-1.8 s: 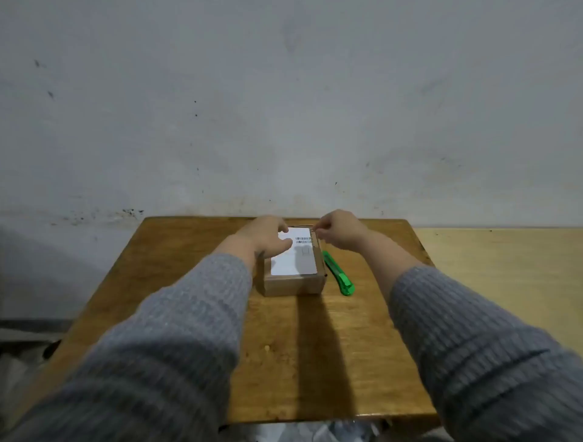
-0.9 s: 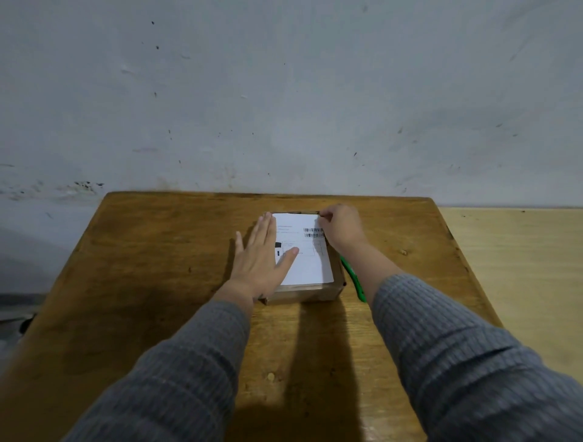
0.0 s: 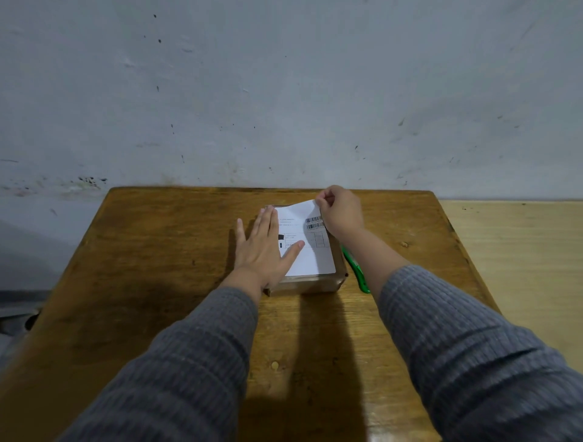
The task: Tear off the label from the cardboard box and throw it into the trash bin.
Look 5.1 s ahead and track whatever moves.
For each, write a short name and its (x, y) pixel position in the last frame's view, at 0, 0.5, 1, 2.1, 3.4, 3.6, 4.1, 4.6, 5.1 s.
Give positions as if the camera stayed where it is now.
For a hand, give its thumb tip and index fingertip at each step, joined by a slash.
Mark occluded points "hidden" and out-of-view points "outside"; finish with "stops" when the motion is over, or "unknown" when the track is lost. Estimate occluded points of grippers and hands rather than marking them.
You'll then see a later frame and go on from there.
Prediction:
white shipping label: (303, 240) (304, 237) (305, 237) (324, 232) outside outside outside outside outside
left hand: (301, 239)/(273, 205) (306, 247)/(273, 204) (315, 281)/(275, 216) (314, 280)/(279, 220) outside outside outside outside outside
right hand: (322, 198)/(318, 200) (319, 216)/(319, 200) (321, 217)/(328, 185) (358, 216)/(361, 208) outside outside outside outside outside

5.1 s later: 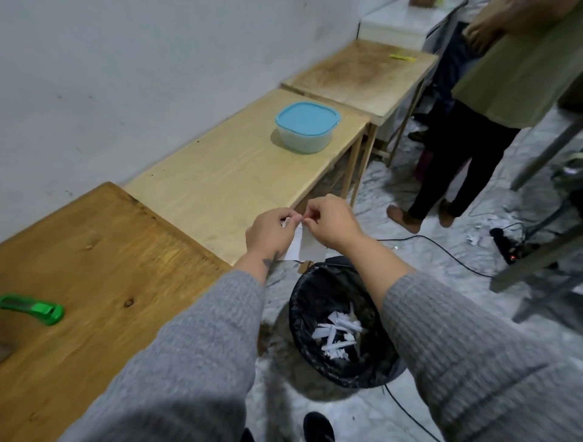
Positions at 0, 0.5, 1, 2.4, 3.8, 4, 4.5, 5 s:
white shipping label: (299, 242) (311, 238) (363, 236) (372, 234) (357, 304) (360, 306) hidden hidden
left hand: (300, 212)/(302, 221) (291, 215)/(298, 224) (360, 213)/(357, 232) (309, 221)/(314, 230) (362, 304)/(357, 298) (359, 302)/(356, 303) (350, 304)/(352, 302) (269, 234)/(273, 230)
right hand: (304, 218)/(306, 224) (372, 211)/(372, 214) (366, 226)/(371, 220) (375, 224)/(379, 226) (362, 306)/(370, 288) (366, 304)/(377, 284) (370, 307)/(363, 300) (289, 226)/(285, 224)

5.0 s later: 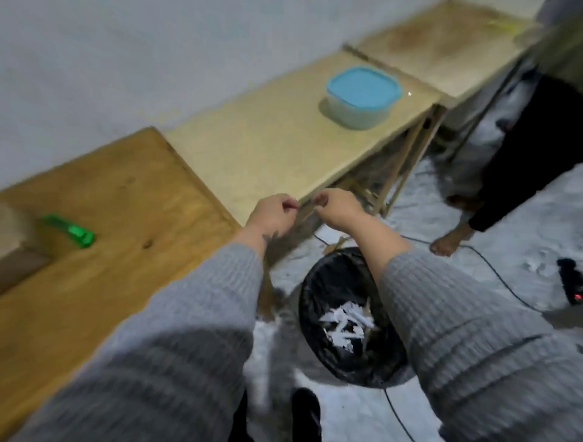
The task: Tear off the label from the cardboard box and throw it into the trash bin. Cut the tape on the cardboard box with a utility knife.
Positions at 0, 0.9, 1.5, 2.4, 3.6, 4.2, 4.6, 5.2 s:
brown cardboard box: (16, 246) outside outside outside outside outside outside outside
green utility knife: (70, 231) (70, 231) (58, 176) outside outside (5, 184) (38, 173) outside
left hand: (293, 210)/(299, 208) outside (24, 211)/outside outside outside (5, 232)/outside (16, 201)/outside outside
right hand: (315, 207)/(312, 204) (62, 222)/(74, 212) (62, 183)/(71, 175) outside outside (22, 185)/(13, 172) (49, 176)/(51, 167) outside

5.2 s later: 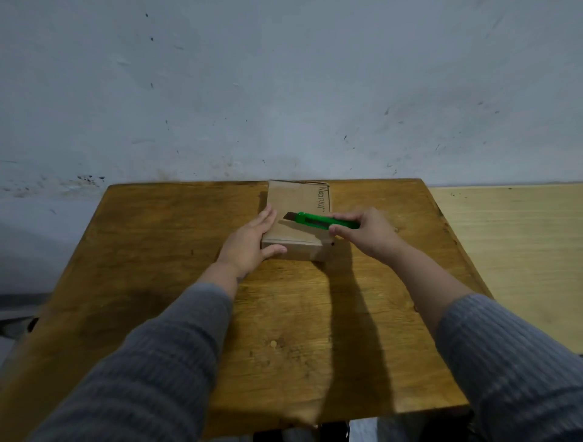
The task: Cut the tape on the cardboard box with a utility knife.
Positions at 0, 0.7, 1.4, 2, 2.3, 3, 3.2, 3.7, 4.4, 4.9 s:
green utility knife: (322, 221) (303, 235) (302, 233) (300, 235) (314, 238) (305, 233) (303, 232) (346, 234) (313, 234) (348, 238)
left hand: (287, 247)/(276, 205) (284, 247)/(274, 206) (285, 246)/(276, 206) (285, 245)/(275, 205) (285, 245)/(275, 206) (285, 252)/(275, 206) (285, 249)/(277, 205) (287, 246)/(277, 204) (291, 249)/(282, 206) (309, 252)/(290, 203)
right hand: (331, 227)/(326, 215) (312, 234)/(305, 219) (311, 230)/(303, 215) (314, 235)/(303, 221) (329, 245)/(319, 226) (320, 231)/(307, 219) (318, 231)/(307, 218) (363, 234)/(350, 221) (327, 233)/(315, 220) (363, 233)/(348, 224)

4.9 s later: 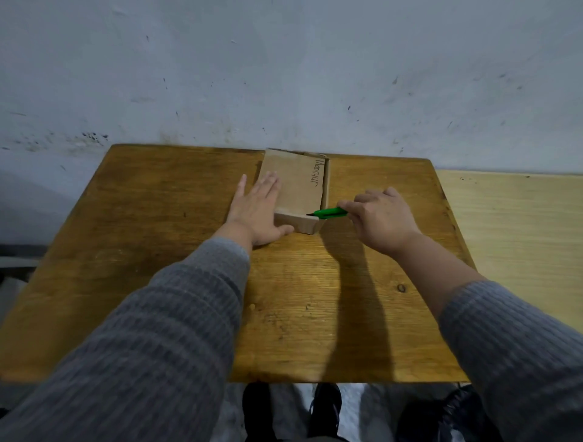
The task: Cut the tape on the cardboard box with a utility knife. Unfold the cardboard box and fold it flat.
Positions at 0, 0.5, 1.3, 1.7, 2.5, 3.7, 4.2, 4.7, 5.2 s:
brown cardboard box: (291, 190) (293, 191) (294, 189) (294, 188) (283, 198) (273, 205) (286, 203) (279, 204) (276, 199)
green utility knife: (335, 212) (391, 193) (387, 200) (388, 207) stops
left hand: (296, 224)/(282, 173) (320, 223)/(300, 176) (320, 222)/(295, 183) (323, 207)/(300, 175) (291, 204)/(273, 166) (273, 213)/(254, 172) (301, 205)/(272, 168) (295, 201)/(278, 165) (297, 192)/(294, 160)
right hand: (350, 208)/(337, 199) (387, 209)/(399, 180) (390, 206)/(399, 194) (343, 183)/(349, 169) (320, 208)/(334, 198) (316, 226)/(329, 197) (323, 222)/(331, 210) (299, 243)/(318, 211) (296, 231)/(320, 210)

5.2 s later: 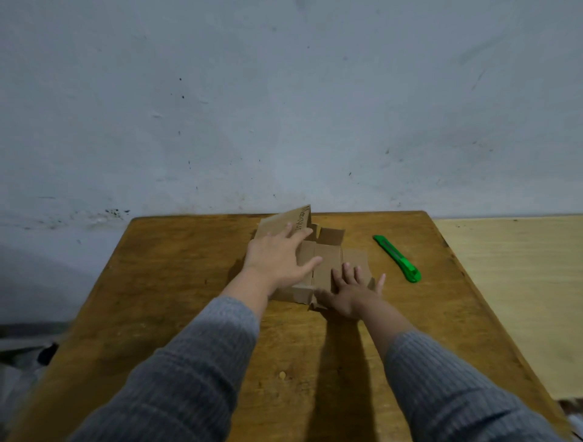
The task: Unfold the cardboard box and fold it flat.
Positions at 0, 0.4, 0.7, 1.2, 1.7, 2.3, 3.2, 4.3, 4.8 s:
brown cardboard box: (296, 260) (276, 257) (248, 261) (245, 256) (244, 265) (276, 300) (268, 287) (284, 296) (285, 299)
left hand: (320, 253)/(312, 224) (277, 236)/(272, 205) (234, 236)/(226, 203) (213, 232)/(187, 202) (177, 270)/(164, 244) (262, 367)/(244, 330) (294, 293)/(297, 270) (308, 308)/(298, 279) (313, 305)/(297, 283)
right hand: (317, 290)/(335, 266) (282, 269)/(283, 270) (266, 286)/(260, 284) (251, 283)/(241, 269) (274, 289)/(258, 283) (319, 300)/(303, 281) (303, 280)/(328, 253) (354, 297)/(371, 273) (349, 298)/(367, 269)

